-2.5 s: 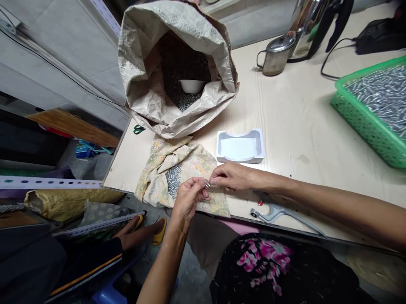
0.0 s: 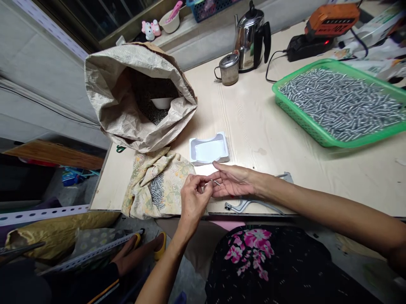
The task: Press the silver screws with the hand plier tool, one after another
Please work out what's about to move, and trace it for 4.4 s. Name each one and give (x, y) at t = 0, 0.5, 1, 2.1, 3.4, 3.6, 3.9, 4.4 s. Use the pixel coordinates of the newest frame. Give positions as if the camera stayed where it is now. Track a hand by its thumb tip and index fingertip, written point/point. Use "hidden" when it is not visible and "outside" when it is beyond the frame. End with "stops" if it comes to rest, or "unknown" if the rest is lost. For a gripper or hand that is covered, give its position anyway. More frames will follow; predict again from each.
silver hand press pliers: (247, 201) (247, 201) (247, 201) (243, 191) (246, 193) (246, 193) (247, 193) (245, 190)
small silver screw: (211, 181) (209, 182) (201, 152) (212, 151) stops
small silver screw: (207, 183) (207, 182) (207, 181) (222, 190) (234, 200) stops
left hand: (212, 184)/(211, 182) (210, 180)/(206, 182) (205, 181)/(203, 184) (225, 193)/(225, 195) (238, 201)/(231, 208) (238, 201)/(231, 208) (239, 201)/(231, 208) (236, 201)/(231, 208)
right hand: (211, 163)/(206, 179) (207, 185)/(210, 185) (206, 154)/(203, 156) (247, 202)/(241, 193) (270, 196)/(267, 202) (268, 195)/(268, 199) (261, 165)/(257, 169) (251, 171)/(252, 165)

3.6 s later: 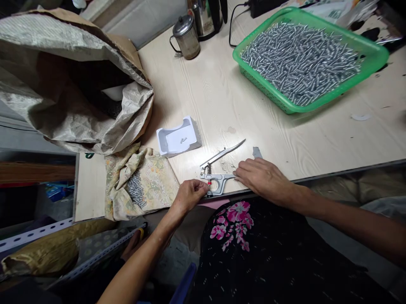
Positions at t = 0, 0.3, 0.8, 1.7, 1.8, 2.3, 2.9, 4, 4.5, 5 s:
silver hand press pliers: (221, 176) (222, 175) (220, 172) (221, 172) (221, 170) (231, 164) (230, 165) (218, 185) (213, 179) (213, 174)
small silver screw: (208, 187) (209, 187) (209, 186) (209, 188) hidden hidden hidden (197, 182) (203, 184) (173, 144)
left hand: (211, 187)/(207, 194) (212, 186)/(207, 193) (210, 186)/(208, 193) (209, 185)/(207, 187) (219, 179)/(214, 168) (232, 172)/(233, 154) (233, 167)/(229, 168) (194, 181)/(191, 189) (204, 186)/(202, 191) (171, 145)/(173, 148)
right hand: (237, 175)/(240, 178) (229, 147)/(227, 151) (221, 154)/(222, 147) (233, 173)/(222, 154) (232, 173)/(220, 153) (241, 169)/(236, 155) (237, 161)/(239, 166) (235, 164)/(230, 157) (227, 176)/(229, 178) (229, 173)/(230, 177)

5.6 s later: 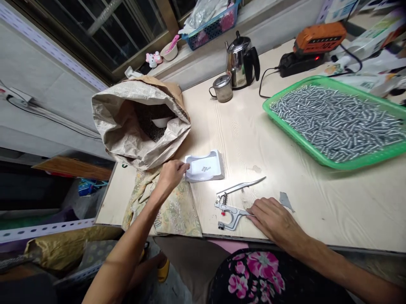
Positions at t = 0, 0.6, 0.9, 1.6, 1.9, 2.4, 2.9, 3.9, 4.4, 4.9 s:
silver hand press pliers: (236, 207) (234, 210) (235, 210) (237, 208) (237, 206) (237, 206) (237, 208) (238, 209) (250, 202) (250, 202)
small silver screw: hidden hidden hidden (220, 217) (223, 217) (223, 217) (224, 221) (228, 222) hidden hidden
left hand: (186, 166)/(185, 174) (156, 200)/(159, 200) (157, 197)/(159, 200) (223, 219)/(218, 219) (227, 216)/(220, 219) (227, 216)/(221, 220) (231, 222)/(222, 226) (231, 219)/(227, 215) (252, 212)/(250, 191) (251, 207)/(247, 207)
right hand: (251, 212)/(251, 216) (250, 218)/(251, 218) (250, 217)/(251, 217) (251, 213)/(251, 218) (254, 210)/(252, 216) (254, 208)/(253, 215) (250, 212)/(250, 213) (252, 212)/(249, 199) (260, 210)/(259, 195) (255, 202)/(261, 206)

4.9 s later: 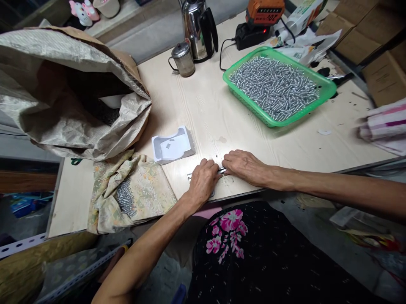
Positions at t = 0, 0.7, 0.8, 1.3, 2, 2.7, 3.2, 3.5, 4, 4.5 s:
silver hand press pliers: (219, 171) (208, 182) (208, 181) (209, 180) (208, 181) (207, 178) (226, 165) (225, 168) (215, 163) (214, 170)
small silver screw: hidden hidden hidden hidden hidden hidden (185, 185) (185, 182) (202, 183) (198, 194)
left hand: (220, 174)/(217, 175) (147, 187)/(150, 183) (132, 190)/(135, 188) (124, 187)/(128, 187) (133, 176)/(136, 177) (197, 204)/(203, 201) (181, 194)/(188, 189) (182, 188)/(185, 187) (203, 185)/(202, 187) (204, 196)/(199, 199)
right hand: (223, 169)/(228, 171) (222, 187)/(217, 175) (221, 188)/(216, 180) (220, 186)/(219, 183) (220, 184)/(219, 184) (215, 182)/(215, 185) (235, 174)/(232, 172) (235, 175)/(232, 174) (209, 179)/(209, 177) (197, 190)/(200, 194)

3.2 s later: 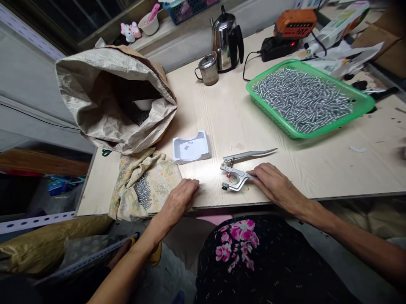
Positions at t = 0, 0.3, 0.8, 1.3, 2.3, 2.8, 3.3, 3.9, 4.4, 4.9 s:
silver hand press pliers: (242, 171) (241, 174) (231, 168) (229, 175) (229, 175) (229, 175) (232, 175) (234, 175) (235, 177) (236, 182)
small silver screw: (200, 185) (200, 183) (218, 185) (212, 195) (161, 205) (185, 197) (217, 183) (220, 185) (222, 188) (224, 194)
small silver screw: hidden hidden hidden hidden (182, 174) (193, 151) hidden hidden hidden hidden
left hand: (196, 193)/(202, 189) (197, 188)/(200, 187) (219, 187)/(217, 189) (219, 197)/(213, 201) (162, 207)/(162, 203) (186, 199)/(187, 197) (222, 182)/(216, 188) (223, 184)/(216, 189) (226, 189)/(215, 194) (226, 193)/(218, 199)
right hand: (251, 180)/(248, 179) (251, 182)/(248, 180) (225, 182)/(225, 181) (212, 191)/(215, 195) (185, 180)/(184, 180) (196, 155)/(195, 154) (246, 180)/(247, 184) (251, 179)/(249, 186) (249, 165)/(244, 165) (247, 153)/(247, 159)

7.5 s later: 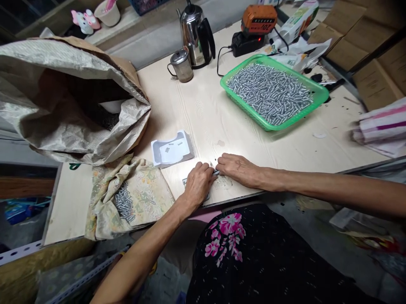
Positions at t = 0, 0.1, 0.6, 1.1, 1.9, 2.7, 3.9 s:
silver hand press pliers: (214, 173) (214, 173) (213, 173) (201, 178) (198, 178) (199, 178) (203, 176)
left hand: (215, 176)/(212, 178) (215, 176)/(212, 178) (216, 181)/(211, 166) (230, 202)/(223, 185) (184, 188)/(185, 192) (151, 206)/(155, 203) (220, 194)/(224, 191)
right hand: (221, 169)/(221, 174) (220, 169)/(222, 174) (220, 178)/(217, 165) (213, 154)/(213, 155) (214, 151)/(212, 156) (215, 151)/(213, 157) (211, 156)/(210, 160)

